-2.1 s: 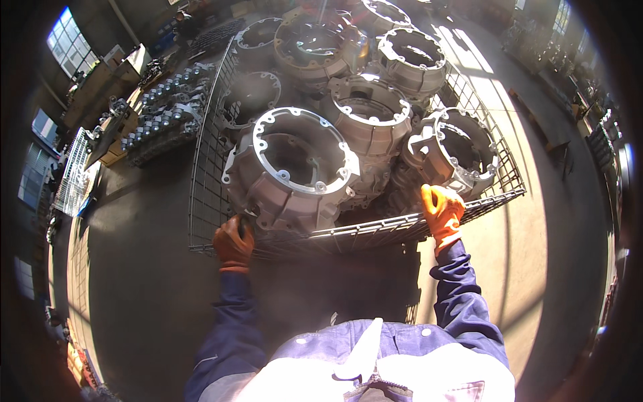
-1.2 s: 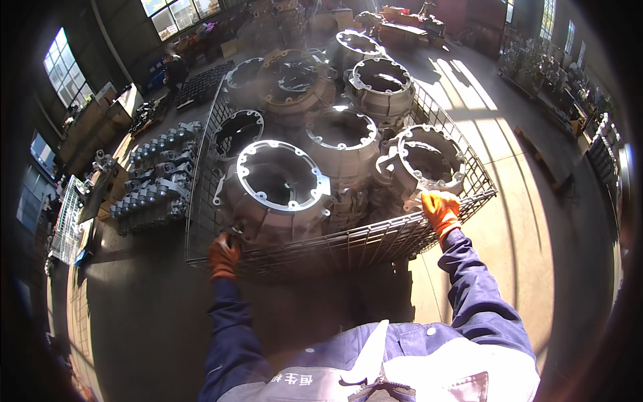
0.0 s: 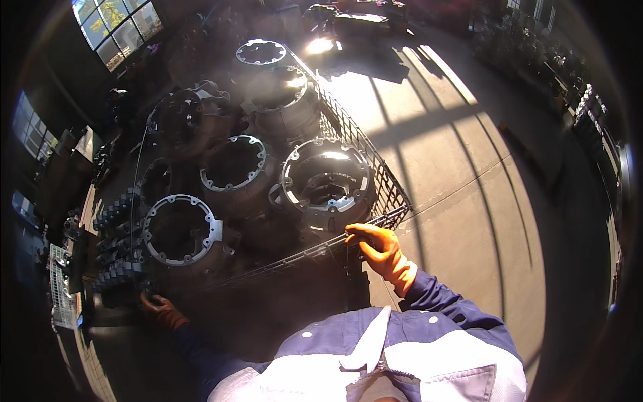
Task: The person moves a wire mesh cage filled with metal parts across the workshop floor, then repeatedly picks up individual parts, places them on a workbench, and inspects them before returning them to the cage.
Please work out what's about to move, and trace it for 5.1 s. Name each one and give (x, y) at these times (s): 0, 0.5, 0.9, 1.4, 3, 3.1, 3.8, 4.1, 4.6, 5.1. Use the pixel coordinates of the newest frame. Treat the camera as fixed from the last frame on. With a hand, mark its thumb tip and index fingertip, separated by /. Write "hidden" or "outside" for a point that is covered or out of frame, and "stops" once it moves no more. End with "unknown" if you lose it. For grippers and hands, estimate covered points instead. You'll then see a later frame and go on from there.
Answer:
wire mesh cage full of metal housings: (246, 176) (346, 123) (348, 104) (356, 33) hidden hidden hidden hidden hidden hidden
left hand: (154, 292)/(144, 291) (408, 182)/(404, 181) (390, 158)/(388, 162) (393, 42)/(392, 40) (287, 20)/(285, 23) (286, 18)/(284, 22) outside outside stops
right hand: (365, 242)/(355, 231) (490, 261)/(488, 265) (488, 155)/(487, 161) (453, 100)/(453, 104) (325, 10)/(326, 12) (319, 7)/(320, 10) outside outside outside outside

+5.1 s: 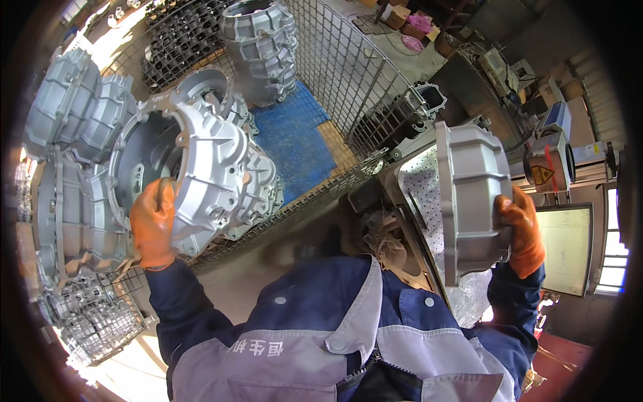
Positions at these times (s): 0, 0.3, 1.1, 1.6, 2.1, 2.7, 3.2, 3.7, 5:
round aluminium housing: (472, 201) (423, 168) (192, 62) (197, 81) (205, 77) stops
round aluminium housing: (256, 22) (256, 22) (256, 22) (256, 22) (263, 15) (282, 49) (289, 76) (314, 86) (439, 189)
left hand: (166, 182)/(168, 184) (159, 182)/(164, 188) (161, 188)/(161, 180) (166, 162)/(162, 171) (164, 162)/(165, 171) (166, 163)/(166, 170) (163, 172)/(165, 169) (161, 168)/(165, 166) (428, 239)/(426, 204)
right hand: (510, 204)/(493, 199) (453, 115)/(427, 123) (177, 70)/(178, 65) (186, 91)/(185, 88) (243, 19)/(249, 6) (264, 62)/(262, 55) (277, 72)/(272, 66) (325, 65)/(324, 63) (451, 224)/(452, 215)

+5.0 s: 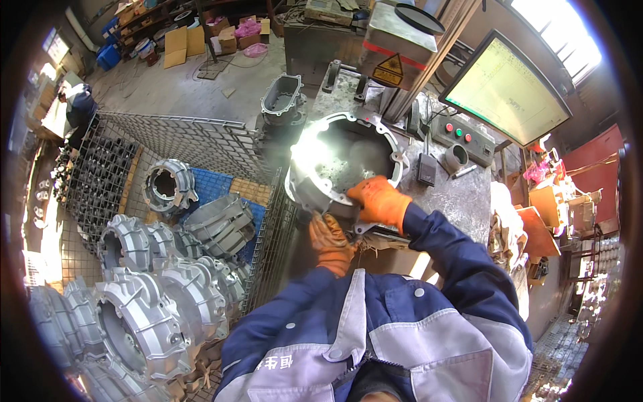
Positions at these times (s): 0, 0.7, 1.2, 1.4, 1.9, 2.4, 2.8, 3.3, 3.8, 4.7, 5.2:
round aluminium housing: (347, 169) (347, 168) (341, 165) (340, 164) (342, 164) (344, 166) (342, 166) (343, 164) (348, 160) (335, 172) (345, 185)
left hand: (361, 234)/(326, 211) (354, 214)/(342, 201) (341, 213)/(339, 202) (337, 212)/(336, 201) (338, 210)/(336, 201) (338, 213)/(336, 200) (343, 213)/(338, 202) (346, 214)/(341, 203) (340, 213)/(338, 201) (339, 219)/(338, 211) (354, 230)/(354, 216)
right hand: (362, 211)/(357, 200) (366, 233)/(360, 235) (353, 232)/(347, 235) (350, 232)/(346, 234) (349, 233)/(347, 234) (351, 230)/(348, 234) (355, 230)/(350, 234) (374, 229)/(374, 232) (422, 184)/(425, 169) (381, 269)/(384, 271) (395, 228)/(388, 210)

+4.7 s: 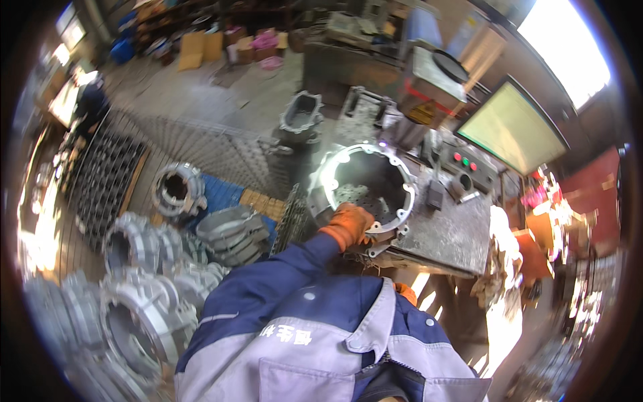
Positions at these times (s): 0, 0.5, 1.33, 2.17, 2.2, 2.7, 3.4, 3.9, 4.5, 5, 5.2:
round aluminium housing: (362, 194) (370, 199) (368, 196) (363, 194) (362, 194) (366, 196) (369, 211) (293, 281) (112, 210) (107, 253) (108, 260)
left hand: (361, 237)/(361, 229) (373, 247)/(374, 234) (389, 243)/(381, 229) (386, 243)/(379, 229) (386, 243)/(379, 229) (393, 242)/(384, 230) (407, 268)/(392, 256) (275, 323)/(275, 318) (164, 350)/(158, 352) stops
right hand: (392, 284)/(394, 286) (409, 247)/(406, 231) (397, 253)/(398, 258) (375, 266)/(371, 253) (375, 266)/(371, 254) (383, 268)/(380, 256) (378, 292)/(381, 277) (330, 337)/(316, 307) (100, 225)/(99, 219) (110, 280)/(111, 270) (114, 292)/(114, 285)

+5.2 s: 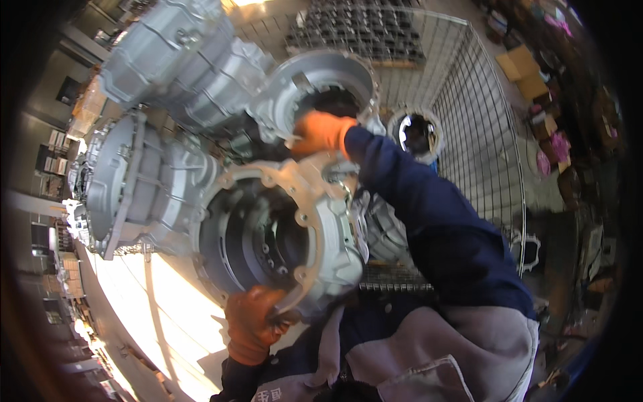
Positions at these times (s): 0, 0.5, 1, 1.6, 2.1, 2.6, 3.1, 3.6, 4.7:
round aluminium housing: (316, 100) (337, 105) stops
round aluminium housing: (387, 226) (395, 211) (397, 213) (435, 297) (429, 377) (450, 350) (446, 339) (445, 340) (463, 338)
left hand: (300, 309)/(279, 295) (287, 308)/(280, 285) (289, 304)/(281, 286) (331, 395)/(345, 331) (415, 350)/(428, 348) (439, 340)/(438, 346) (436, 328)/(432, 337) (442, 333)/(440, 342) (440, 380)/(449, 365)
right hand: (296, 148)/(302, 139) (394, 211)/(403, 203) (409, 216)/(417, 211) (457, 355)/(454, 343) outside/(461, 398) (492, 331)/(496, 324) (484, 313)/(484, 312) (517, 320)/(518, 316) (422, 370)/(421, 366)

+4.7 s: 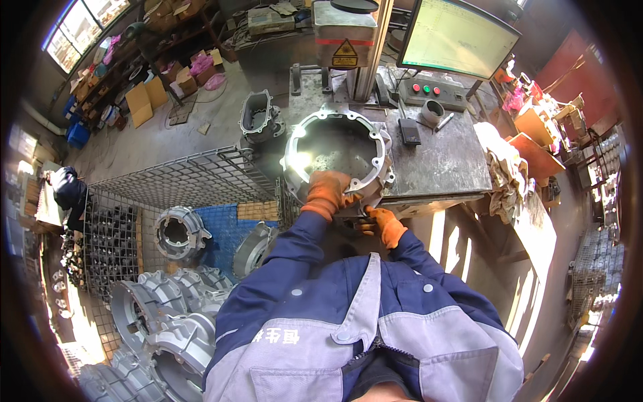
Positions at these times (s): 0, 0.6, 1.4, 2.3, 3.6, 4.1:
left hand: (359, 197)/(342, 189) (363, 197)/(344, 189) (367, 191)/(345, 184) (364, 197)/(351, 190) stops
right hand: (368, 209)/(364, 210) (368, 206)/(365, 211) (415, 154)/(415, 139) (395, 242)/(402, 244) (373, 223)/(372, 220) (375, 223)/(373, 220)

